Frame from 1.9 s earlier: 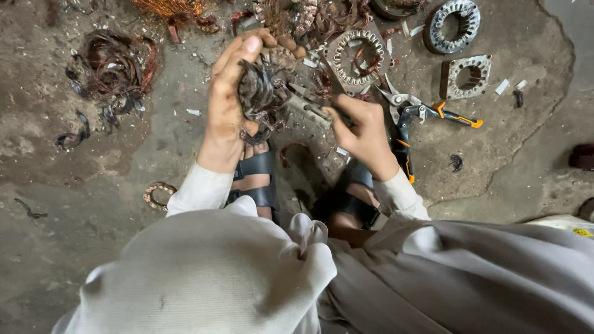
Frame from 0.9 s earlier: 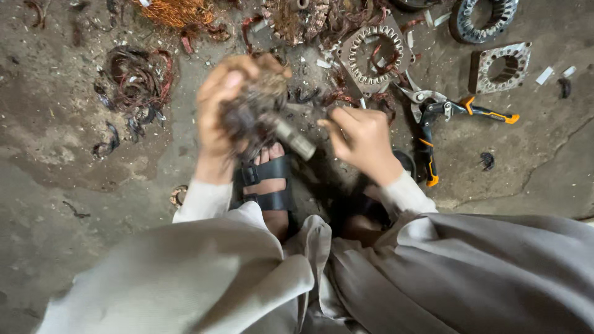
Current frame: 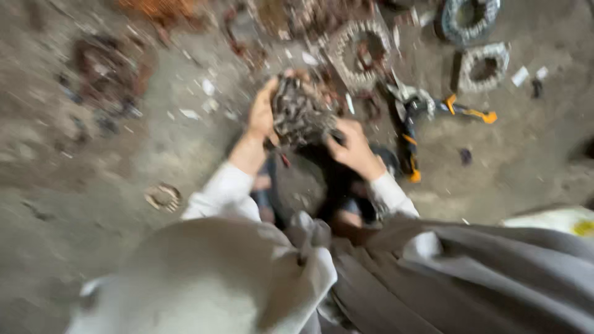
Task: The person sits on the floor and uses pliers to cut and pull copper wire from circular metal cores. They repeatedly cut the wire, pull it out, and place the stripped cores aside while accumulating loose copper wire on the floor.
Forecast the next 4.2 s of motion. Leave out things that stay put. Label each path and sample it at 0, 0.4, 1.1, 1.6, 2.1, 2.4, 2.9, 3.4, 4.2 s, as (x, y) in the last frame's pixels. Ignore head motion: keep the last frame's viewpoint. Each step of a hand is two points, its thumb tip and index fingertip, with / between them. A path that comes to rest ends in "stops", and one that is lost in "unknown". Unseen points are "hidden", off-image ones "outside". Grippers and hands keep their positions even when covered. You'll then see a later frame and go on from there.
wire-wound motor core with shaft: (299, 109) (284, 85) (262, 90) (278, 105) (295, 99) (276, 84) (290, 117) (287, 96) (278, 67)
needle-nose pliers with green grip: (334, 135) (321, 121) (318, 111) hidden hidden hidden hidden hidden (322, 110)
left hand: (271, 62)/(291, 55) (255, 97)/(255, 59) (243, 103)/(236, 59) (259, 118)/(261, 86) (261, 104)/(261, 71) (247, 103)/(244, 72) (263, 121)/(259, 78) (271, 81)/(266, 42) (234, 67)/(233, 45)
right hand: (322, 126)/(319, 115) (316, 129)/(321, 121) (326, 121)/(333, 118) (313, 130)/(320, 119) (309, 131)/(324, 121) (322, 134)/(325, 117) (328, 138)/(333, 121) (322, 127)/(326, 119) (316, 115)/(328, 111)

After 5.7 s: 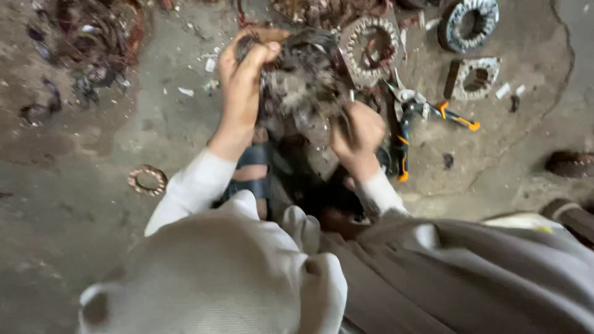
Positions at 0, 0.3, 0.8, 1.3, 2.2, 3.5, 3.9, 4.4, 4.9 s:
wire-wound motor core with shaft: (295, 82) (300, 99) (248, 89) (253, 94) (277, 125) (322, 122) (322, 130) (315, 107) (294, 138)
needle-nose pliers with green grip: (342, 119) (336, 138) (327, 134) (325, 136) (304, 143) (371, 170) (349, 166) (349, 133) (335, 179)
left hand: (268, 62)/(274, 53) (269, 65)/(272, 64) (233, 66)/(210, 45) (259, 96)/(272, 85) (293, 139)/(270, 106) (330, 133)/(318, 108) (308, 128)/(325, 105) (289, 111)/(301, 81) (292, 120)/(308, 125)
right hand: (339, 126)/(343, 123) (324, 133)/(334, 136) (327, 150)/(319, 131) (343, 156)/(315, 138) (324, 182)/(308, 162) (374, 199)/(357, 180) (370, 184)/(350, 177) (367, 147)/(371, 140) (354, 194)/(331, 190)

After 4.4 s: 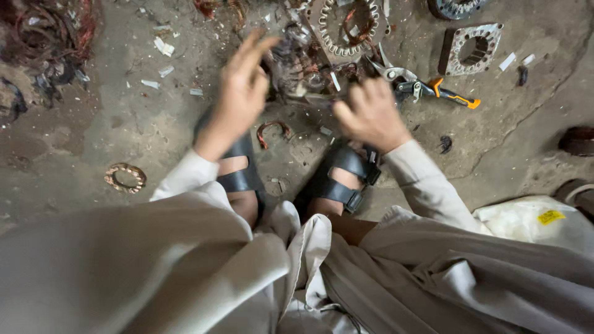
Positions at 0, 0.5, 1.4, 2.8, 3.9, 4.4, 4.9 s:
wire-wound motor core with shaft: (288, 67) (264, 105) (245, 85) (240, 95) (233, 88) (234, 103) (227, 74)
needle-nose pliers with green grip: (329, 100) (296, 149) (326, 118) (270, 116) (266, 139) (261, 118) (253, 87)
left hand: (257, 70)/(269, 32) (262, 83)/(280, 89) (224, 56)/(234, 46) (233, 98)/(244, 73) (236, 81)/(237, 71) (236, 91)/(240, 83) (223, 82)/(217, 68)
right hand: (350, 118)/(353, 110) (332, 170)/(307, 166) (323, 126)/(327, 114) (293, 152)/(281, 141) (309, 169)/(285, 162) (276, 143)/(277, 130) (284, 99)/(277, 82)

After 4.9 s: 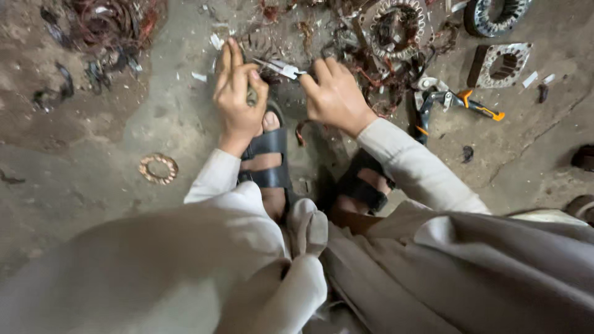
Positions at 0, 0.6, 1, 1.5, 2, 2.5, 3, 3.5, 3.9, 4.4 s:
wire-wound motor core with shaft: (257, 60) (280, 67) (332, 126) (361, 143) (370, 148) (352, 146) (352, 136) (360, 136) (374, 144) hidden
needle-nose pliers with green grip: (292, 73) (319, 80) (393, 117) (419, 141) (430, 146) (446, 137) (478, 95) (478, 95) (478, 95) hidden
black and orange tin snips: (440, 98) (440, 98) (440, 98) (440, 98) (440, 98) (440, 98) (440, 98) (453, 118) (456, 99) (437, 86)
left hand: (252, 68)/(246, 54) (279, 64)/(288, 41) (321, 133)/(343, 99) (355, 110)/(345, 129) (364, 140)/(374, 137) (346, 156)/(362, 141) (337, 145)/(342, 140) (352, 136)/(361, 122) (442, 122)/(446, 88) (437, 142)/(437, 106)
right hand: (310, 88)/(305, 71) (332, 103)/(335, 91) (379, 169)/(380, 153) (389, 186)/(392, 177) (389, 188)/(390, 180) (416, 194)/(414, 173) (423, 153)/(435, 149) (471, 177)/(480, 184) (464, 165)/(491, 150) (421, 131)/(446, 81)

